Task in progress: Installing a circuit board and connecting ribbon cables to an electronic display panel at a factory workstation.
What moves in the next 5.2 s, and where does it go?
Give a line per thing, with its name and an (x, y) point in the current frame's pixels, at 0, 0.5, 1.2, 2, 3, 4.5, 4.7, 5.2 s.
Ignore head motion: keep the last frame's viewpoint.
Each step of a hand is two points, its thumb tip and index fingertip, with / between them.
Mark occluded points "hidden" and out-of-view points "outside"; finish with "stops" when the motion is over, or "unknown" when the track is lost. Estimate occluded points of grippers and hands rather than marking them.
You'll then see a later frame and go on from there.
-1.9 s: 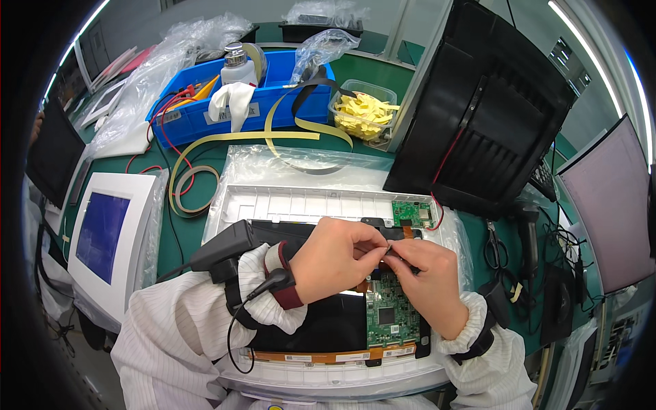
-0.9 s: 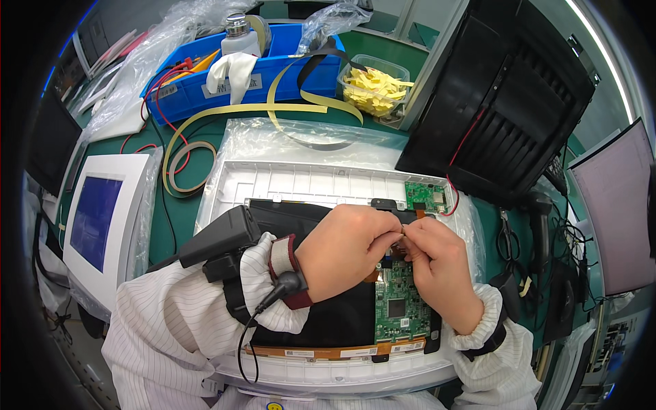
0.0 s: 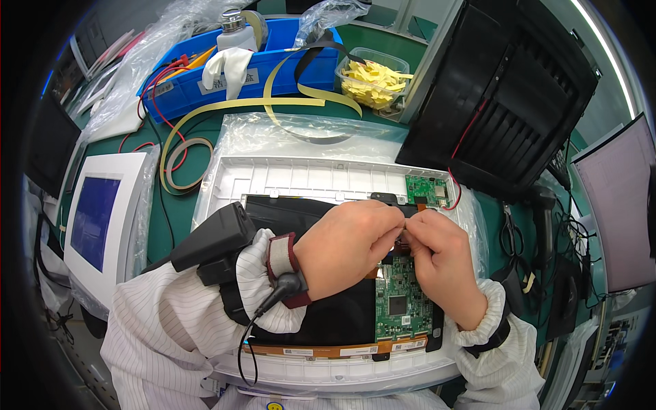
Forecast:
short piece of black tape: (404, 224) (403, 224) (402, 221) (401, 223) (401, 222) (399, 213) (392, 221) (395, 215)
left hand: (393, 234)/(395, 227) (391, 235)/(393, 227) (393, 228)/(392, 220) (391, 230)/(388, 225) (388, 234)/(386, 229) (367, 152)/(367, 143) (373, 70)/(375, 66) (381, 103)/(371, 100)

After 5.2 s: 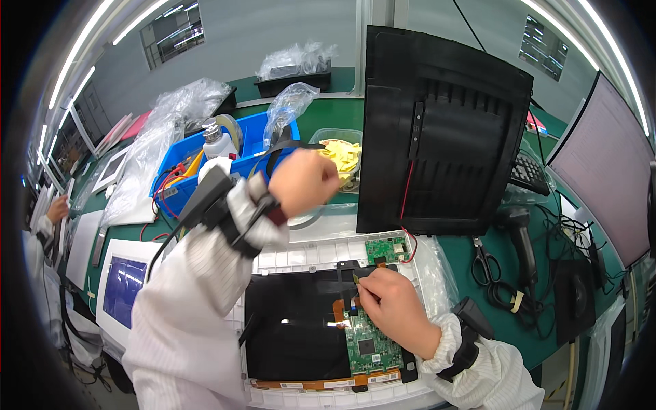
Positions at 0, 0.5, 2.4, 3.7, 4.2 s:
left hand: (331, 184)/(323, 183) (353, 278)/(345, 277) (315, 285)/(346, 276) (275, 196)/(281, 186) (278, 197)/(280, 192)
right hand: (359, 293)/(359, 290) (357, 294)/(361, 292) (369, 275)/(368, 272) stops

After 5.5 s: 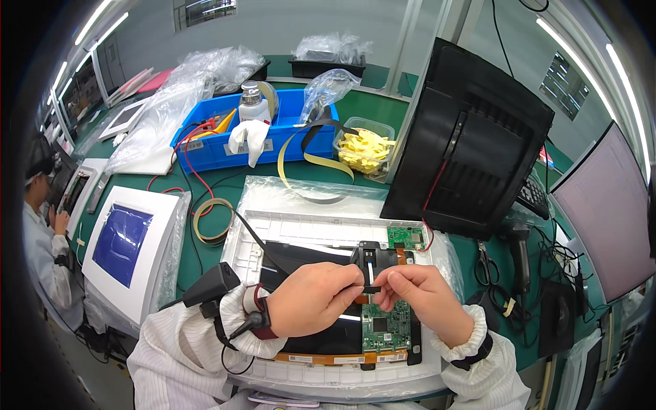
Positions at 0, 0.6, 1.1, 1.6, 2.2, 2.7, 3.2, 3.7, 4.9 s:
narrow coiled black tape with yellow backing: (213, 210) (214, 211) (214, 211) (216, 209) (215, 205) (210, 190) stops
small piece of black tape: hidden hidden hidden hidden (368, 300) (365, 300) (365, 310) (363, 314) (363, 297)
left hand: (357, 294)/(354, 289) (359, 299)/(355, 295) (356, 304)/(352, 301) (356, 305)/(353, 306) (323, 247)/(330, 239) (347, 303)/(351, 297) (356, 316)/(357, 312) (356, 317)/(357, 313) (353, 305)/(357, 298)
right hand: (387, 280)/(373, 283) (371, 299)/(365, 297) (367, 304)/(367, 298) (369, 304)/(370, 305) (371, 301)/(364, 298) (368, 301)/(361, 298) (366, 311)/(361, 306) unknown

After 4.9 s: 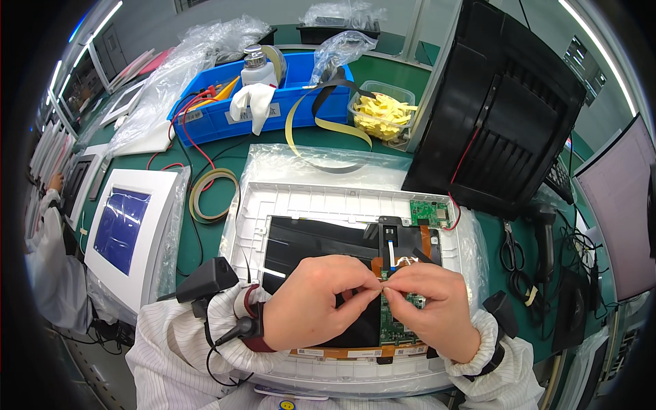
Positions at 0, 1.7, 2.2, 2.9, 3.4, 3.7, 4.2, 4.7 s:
small piece of black tape: (383, 285) (430, 240) (418, 305) (391, 276) (387, 281) stops
left hand: (372, 294)/(377, 286) (404, 259)/(414, 239) (397, 321)/(395, 308) (363, 306)/(378, 296) (359, 305)/(380, 291) (359, 305)/(380, 291) (357, 307)/(380, 291) (358, 312)/(384, 292)
right hand: (388, 295)/(386, 286) (446, 244)/(433, 242) (445, 311)/(439, 291) (397, 277)/(405, 271) (392, 283)/(399, 277) stops

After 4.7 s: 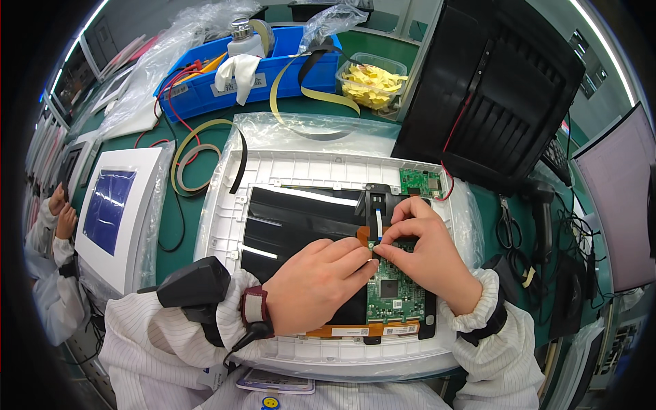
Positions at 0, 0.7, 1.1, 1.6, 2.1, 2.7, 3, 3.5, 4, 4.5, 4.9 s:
wide black tape strip with yellow backing: (302, 73) (302, 73) (302, 73) (302, 73) (302, 73) (302, 73) (302, 73) (320, 57) (323, 58) (315, 106) (324, 192)
left hand: (344, 287)/(372, 266) (345, 282)/(370, 263) (338, 274)/(367, 247) (338, 277)/(371, 258) (351, 281)/(376, 257) (344, 278)/(375, 259) (338, 169)/(356, 164) (310, 58)/(311, 48) (305, 58)/(317, 44) (285, 131)/(312, 85) (373, 295)/(376, 282)
right hand: (380, 252)/(389, 245) (397, 235)/(396, 226) (402, 273)/(386, 252) (405, 285)/(386, 265) (400, 223)/(384, 202) (392, 221)/(380, 199) (395, 219)/(383, 203) (395, 218)/(386, 207) (429, 184)/(445, 147) (457, 215)/(448, 203) (422, 301)/(415, 288)

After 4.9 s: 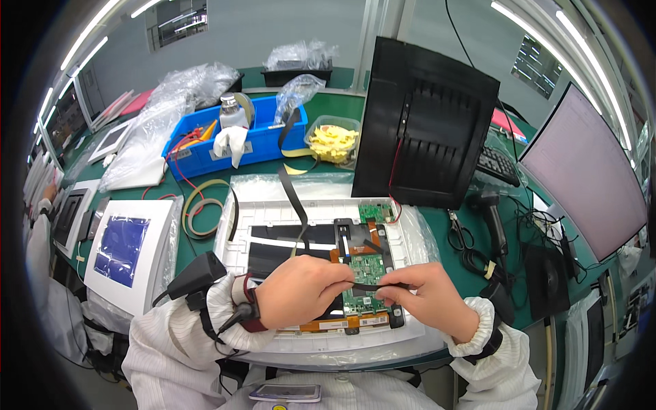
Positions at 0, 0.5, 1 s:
wide black tape strip with yellow backing: (303, 225) (291, 240) (279, 244)
left hand: (345, 290)/(347, 282) (350, 324)/(349, 322) (344, 314)/(337, 314)
right hand: (384, 292)/(377, 284) (391, 310)/(389, 305) (389, 304)/(393, 305)

